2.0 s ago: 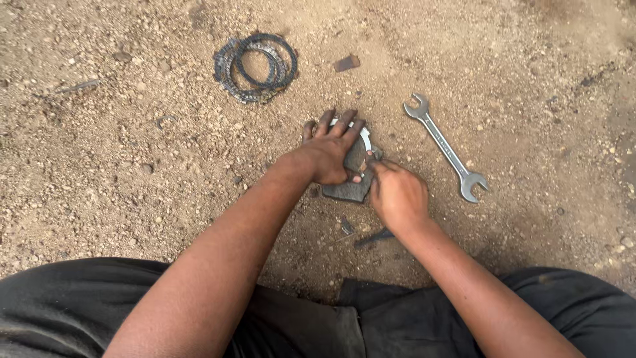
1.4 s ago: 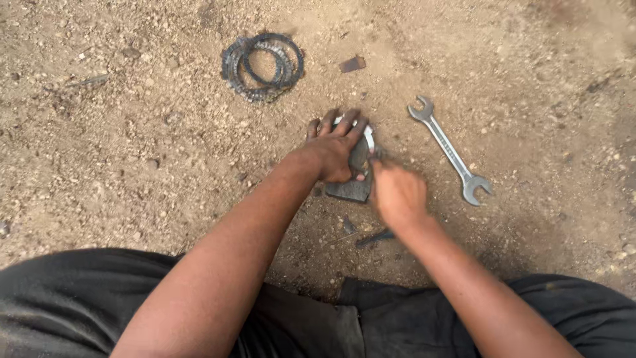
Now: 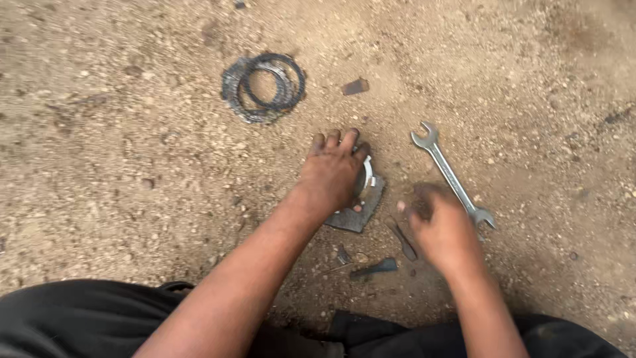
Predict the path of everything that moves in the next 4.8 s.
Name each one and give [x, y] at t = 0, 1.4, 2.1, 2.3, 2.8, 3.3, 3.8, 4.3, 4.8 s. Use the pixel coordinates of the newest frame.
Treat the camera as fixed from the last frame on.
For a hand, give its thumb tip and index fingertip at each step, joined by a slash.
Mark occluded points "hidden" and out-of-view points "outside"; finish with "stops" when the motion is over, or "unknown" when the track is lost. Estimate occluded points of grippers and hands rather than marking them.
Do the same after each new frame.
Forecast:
silver double open-ended wrench: [451, 175] [420, 177] [452, 165] [441, 168] [434, 158] [450, 154] [432, 167] [419, 196] [413, 196]
silver clutch plate ring: [345, 175] [330, 171] [347, 169] [348, 168] [346, 169] [344, 170] [344, 169] [341, 163] [341, 161]
left hand: [357, 214]/[366, 146] [306, 206]/[327, 187] [328, 206]/[348, 181] [327, 207]/[348, 183] [326, 214]/[347, 182] [324, 202]/[344, 185] [325, 201]/[343, 179] [332, 193]/[342, 173] [340, 195]/[338, 180]
right hand: [404, 209]/[418, 188] [437, 207]/[456, 198] [460, 190]/[465, 192] [448, 190]/[442, 191] [442, 194]/[433, 188] [476, 193]/[456, 167] [440, 193]/[438, 196] [437, 216]/[438, 223] [434, 216]/[432, 220]

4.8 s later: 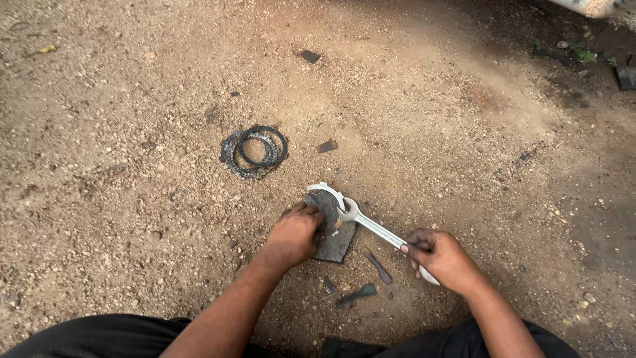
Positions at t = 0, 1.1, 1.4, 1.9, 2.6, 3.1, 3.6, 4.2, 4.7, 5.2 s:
silver double open-ended wrench: [387, 236] [414, 211] [386, 238] [396, 215] [391, 219] [395, 218] [396, 229] [400, 222] [401, 226] [404, 231]
left hand: [321, 238]/[320, 226] [324, 247]/[326, 181] [325, 251]/[326, 187] [328, 252]/[331, 188] [328, 253]/[333, 190] [329, 253]/[334, 188] [327, 253]/[329, 191] [328, 248]/[329, 186] stops
right hand: [405, 251]/[405, 255] [410, 221]/[405, 227] [396, 251]/[396, 250] [391, 211]/[389, 218] [353, 208]/[358, 211] [360, 210]/[369, 209] [349, 223]/[368, 214] [352, 213]/[370, 209] [348, 215]/[370, 208] [353, 215]/[372, 207]

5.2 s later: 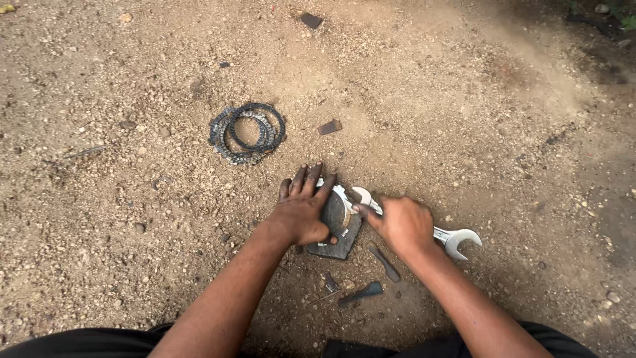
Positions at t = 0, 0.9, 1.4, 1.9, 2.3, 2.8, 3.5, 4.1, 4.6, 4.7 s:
silver double open-ended wrench: [414, 223] [412, 210] [409, 217] [409, 222] [405, 211] [411, 221] [411, 230] [408, 229] [407, 239] [405, 225]
right hand: [358, 205]/[378, 194] [358, 201]/[380, 191] [353, 213]/[373, 210] [356, 212]/[379, 213] [362, 197]/[374, 198] [356, 212]/[376, 210] [357, 208]/[366, 192] [353, 214]/[366, 201] [352, 221]/[371, 224] [358, 210]/[371, 221]

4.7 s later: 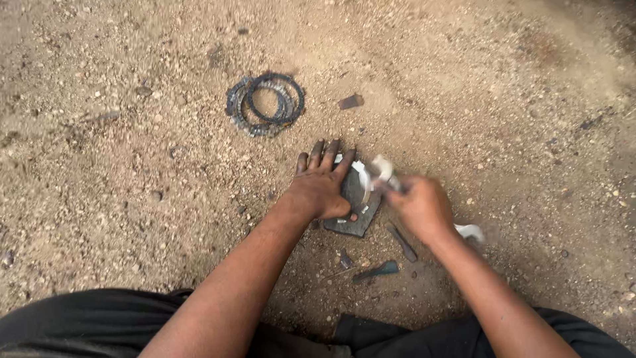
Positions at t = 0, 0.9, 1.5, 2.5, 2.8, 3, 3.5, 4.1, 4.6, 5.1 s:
silver double open-ended wrench: [427, 205] [429, 209] [423, 208] [423, 212] [429, 207] [424, 218] [427, 217] [423, 212] [430, 212] [431, 213]
right hand: [378, 187]/[391, 200] [373, 199]/[401, 199] [366, 198]/[391, 201] [371, 198]/[389, 194] [380, 194]/[392, 189] [375, 200]/[385, 195] [373, 202]/[390, 196] [375, 203]/[391, 198] [371, 198]/[395, 202] [375, 199]/[402, 209]

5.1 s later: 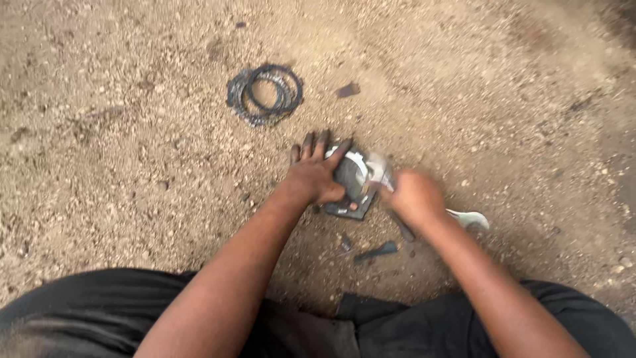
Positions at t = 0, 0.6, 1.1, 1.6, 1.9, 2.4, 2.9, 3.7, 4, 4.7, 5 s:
silver double open-ended wrench: [425, 199] [436, 172] stops
small dark metal scraper: [403, 229] [403, 229] [384, 179] [377, 174] [377, 183] [376, 180] [378, 177] [382, 182] [377, 188] [384, 183] [386, 178]
left hand: [346, 202]/[345, 140] [340, 200]/[348, 135] [347, 206]/[348, 133] [351, 209]/[347, 136] [361, 206]/[347, 135] [363, 204]/[348, 135] [361, 205]/[349, 137] [364, 205]/[347, 135] [363, 205]/[348, 135] [356, 212]/[353, 140] [341, 212]/[362, 136]
right hand: [371, 187]/[398, 195] [416, 176]/[429, 160] [396, 190]/[385, 179] [372, 179]/[373, 168] [372, 185]/[369, 173] [371, 187]/[368, 178] [370, 185]/[368, 178] [374, 191]/[369, 180] [369, 194]/[369, 181] [377, 190]/[380, 183] [376, 182]/[376, 176]

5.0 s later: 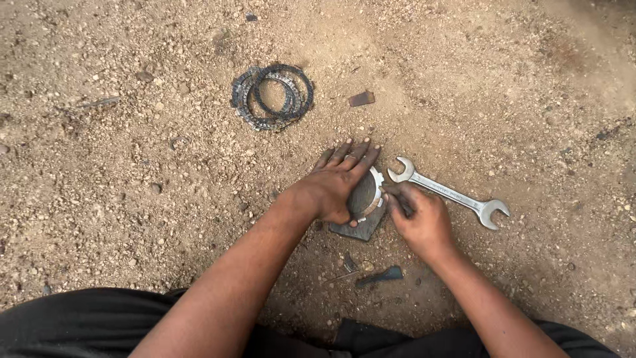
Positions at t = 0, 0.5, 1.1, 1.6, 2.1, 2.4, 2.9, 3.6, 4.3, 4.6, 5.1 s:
small dark metal scraper: [400, 200] [399, 203] [396, 204] [396, 204] [395, 203] [398, 204] [393, 204] [387, 214] [387, 215] [385, 218] [397, 206]
left hand: [347, 229]/[376, 149] [368, 226]/[380, 158] [369, 227]/[378, 159] [369, 228]/[379, 157] [367, 229]/[378, 159] [366, 228]/[379, 157] [363, 233]/[377, 159] [362, 235]/[380, 160] [363, 232]/[379, 158] [363, 233]/[379, 157] [371, 226]/[375, 153]
right hand: [387, 199]/[387, 192] [388, 205]/[387, 198] [381, 209]/[377, 200] [383, 206]/[381, 197] [383, 206]/[381, 194] [385, 212]/[382, 204] [380, 210]/[381, 197] [378, 213]/[374, 204] [378, 217]/[373, 206] [376, 217]/[370, 209] [381, 210]/[376, 200]

